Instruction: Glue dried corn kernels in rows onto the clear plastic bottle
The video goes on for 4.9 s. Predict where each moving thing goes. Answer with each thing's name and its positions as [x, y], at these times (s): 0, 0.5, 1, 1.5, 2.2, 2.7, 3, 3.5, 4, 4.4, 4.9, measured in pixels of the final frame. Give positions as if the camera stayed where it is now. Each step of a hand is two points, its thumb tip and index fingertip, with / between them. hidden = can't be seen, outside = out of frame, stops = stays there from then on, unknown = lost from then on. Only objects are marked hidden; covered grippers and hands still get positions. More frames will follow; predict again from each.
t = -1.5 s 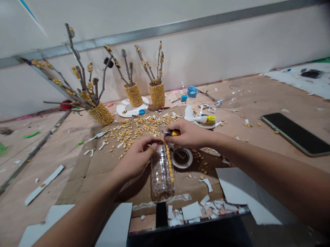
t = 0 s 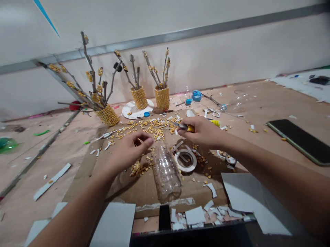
yellow utility knife: [188, 128] [188, 131] [189, 134] [193, 143] [193, 143] [194, 139] [194, 136] [194, 134] [196, 130] [187, 166] [187, 171]
left hand: [156, 139]/[153, 143] [161, 154]/[161, 148] [161, 153]/[163, 144] [162, 159]/[163, 149] [161, 155]/[163, 147] [152, 148]/[152, 145] [138, 154]/[136, 156] [140, 157]/[143, 159] [146, 147]/[144, 145] [166, 154]/[160, 152] [169, 158]/[170, 156]
right hand: [178, 131]/[185, 135] [178, 135]/[186, 137] [182, 140]/[186, 142] [189, 156]/[191, 153] [183, 152]/[190, 149] [183, 145]/[191, 146] [183, 142]/[191, 144] [181, 138]/[189, 142] [181, 132]/[189, 137] [175, 159]/[173, 158] [175, 163]/[172, 165]

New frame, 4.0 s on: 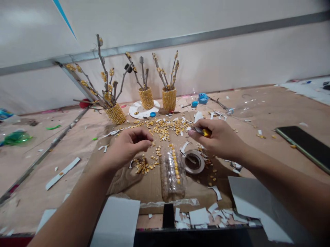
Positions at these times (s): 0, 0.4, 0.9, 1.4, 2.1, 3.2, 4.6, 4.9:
yellow utility knife: [203, 132] [194, 166] [194, 170] [183, 156] [180, 159] [192, 147] [185, 140] [186, 142]
dried corn kernel: hidden [170, 152] [175, 155] [170, 152] hidden [172, 145] [169, 147] [169, 150]
left hand: [153, 145]/[152, 144] [175, 153]/[168, 151] [177, 157]/[177, 155] [175, 153]/[170, 155] [177, 160]/[169, 162] [168, 147]/[171, 148] [164, 150]/[169, 152] [164, 152]/[169, 154]
right hand: [188, 133]/[196, 138] [182, 158]/[181, 158] [182, 162]/[180, 164] [173, 166]/[184, 158] [176, 158]/[187, 155] [183, 146]/[176, 145] [175, 148]/[173, 144] [176, 150]/[177, 143]

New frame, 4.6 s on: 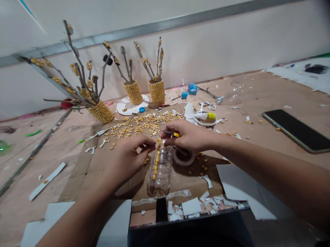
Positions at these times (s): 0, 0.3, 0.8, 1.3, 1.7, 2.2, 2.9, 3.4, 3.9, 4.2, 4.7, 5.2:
clear plastic bottle with a row of kernels: [160, 169] [159, 171] [161, 170] [161, 173] [161, 174] [162, 179] [163, 179] [164, 179] [163, 171] [165, 168] [160, 168] [157, 169]
yellow utility knife: [174, 134] [174, 136] [177, 137] [178, 138] [178, 139] [178, 141] [178, 142] [178, 142] [176, 136] [177, 133] [183, 129] [176, 140]
dried corn kernel: [157, 143] [157, 146] [159, 145] [160, 147] [160, 148] [160, 151] [161, 151] [162, 151] hidden hidden hidden hidden
left hand: [152, 147]/[157, 149] [152, 148]/[157, 150] [152, 147]/[158, 151] [154, 148]/[157, 152] [157, 148]/[156, 149] [159, 152]/[155, 150] [159, 152]/[156, 151] [156, 149]/[157, 150] [148, 153]/[146, 153] [157, 159]/[154, 161] [150, 153]/[148, 153] [149, 153]/[143, 151]
right hand: [164, 143]/[162, 140] [165, 146]/[165, 138] [167, 147]/[169, 137] [167, 150]/[170, 138] [168, 151]/[171, 139] [168, 154]/[169, 142] [168, 154]/[169, 142] [168, 154]/[169, 144] [166, 141]/[163, 135] [167, 138]/[161, 130] [172, 133]/[167, 130] [169, 148]/[166, 146]

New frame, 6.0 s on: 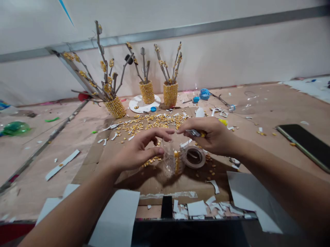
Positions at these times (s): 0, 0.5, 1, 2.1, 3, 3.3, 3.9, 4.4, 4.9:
clear plastic bottle with a row of kernels: [174, 156] [178, 132] stops
yellow utility knife: [197, 133] [203, 122] [200, 128] [203, 129] [193, 178] [192, 173] [185, 161] [186, 167] [185, 164]
dried corn kernel: hidden hidden hidden hidden [176, 153] [178, 155] [177, 156] [178, 162] [174, 163]
left hand: [167, 151]/[171, 141] [161, 134]/[164, 131] [165, 135]/[167, 121] [158, 142]/[164, 144] [181, 156]/[174, 155] [176, 154]/[179, 158] [176, 156]/[176, 159] [181, 168]/[179, 169] [175, 166]/[176, 169]
right hand: [187, 134]/[179, 135] [189, 122]/[184, 116] [188, 131]/[178, 121] [199, 129]/[184, 113] [182, 159]/[179, 159] [184, 154]/[184, 157] [182, 176]/[187, 160] [182, 186]/[187, 166] [183, 184]/[187, 165]

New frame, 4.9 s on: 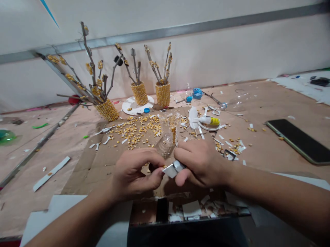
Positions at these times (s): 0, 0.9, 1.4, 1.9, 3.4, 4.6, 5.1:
clear plastic bottle with a row of kernels: [168, 134] [168, 134] [168, 134] [168, 134] [165, 140] [151, 132] [150, 131]
yellow utility knife: [177, 167] [199, 155] [204, 164] [203, 174] [204, 130] [187, 151] [191, 150]
dried corn kernel: [165, 167] [171, 171] [175, 173] [173, 164] hidden hidden hidden
left hand: [166, 169]/[167, 173] [173, 173]/[172, 177] [176, 176]/[178, 179] [174, 166]/[174, 168] [167, 143]/[163, 127] [154, 133]/[149, 125] [155, 133]/[150, 125]
right hand: [173, 189]/[180, 167] [202, 176]/[194, 162] [177, 169]/[175, 170] [177, 167]/[173, 166] [187, 131]/[187, 133] [192, 155]/[192, 157] [198, 154]/[196, 158]

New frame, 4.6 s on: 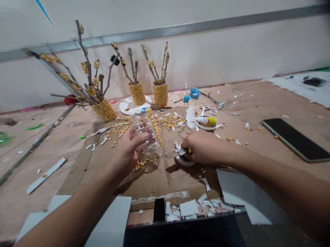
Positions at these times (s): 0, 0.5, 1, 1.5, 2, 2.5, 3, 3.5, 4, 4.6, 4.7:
clear plastic bottle with a row of kernels: [147, 132] [147, 131] [149, 132] [155, 141] [157, 147] [157, 147] [156, 148] [155, 135] stops
yellow utility knife: [184, 151] [188, 149] [183, 152] [197, 144] [194, 180] [192, 175] [191, 174] [205, 123] [195, 127] [200, 125] [199, 125]
left hand: [150, 133]/[146, 125] [151, 133]/[147, 125] [153, 134]/[148, 126] [166, 149]/[154, 132] [175, 160]/[159, 136] [174, 159]/[159, 136] [175, 159]/[160, 135] [160, 142]/[150, 123] [162, 141]/[151, 117] [164, 143]/[154, 121] [164, 140]/[154, 119]
right hand: [189, 154]/[189, 156] [195, 154]/[193, 157] [188, 154]/[189, 156] [179, 142]/[177, 143] [177, 156]/[177, 164] [178, 154]/[175, 158] [178, 155]/[178, 162] [190, 120]/[193, 130] [184, 127]/[183, 131] [188, 125]/[186, 128] [188, 125]/[186, 128]

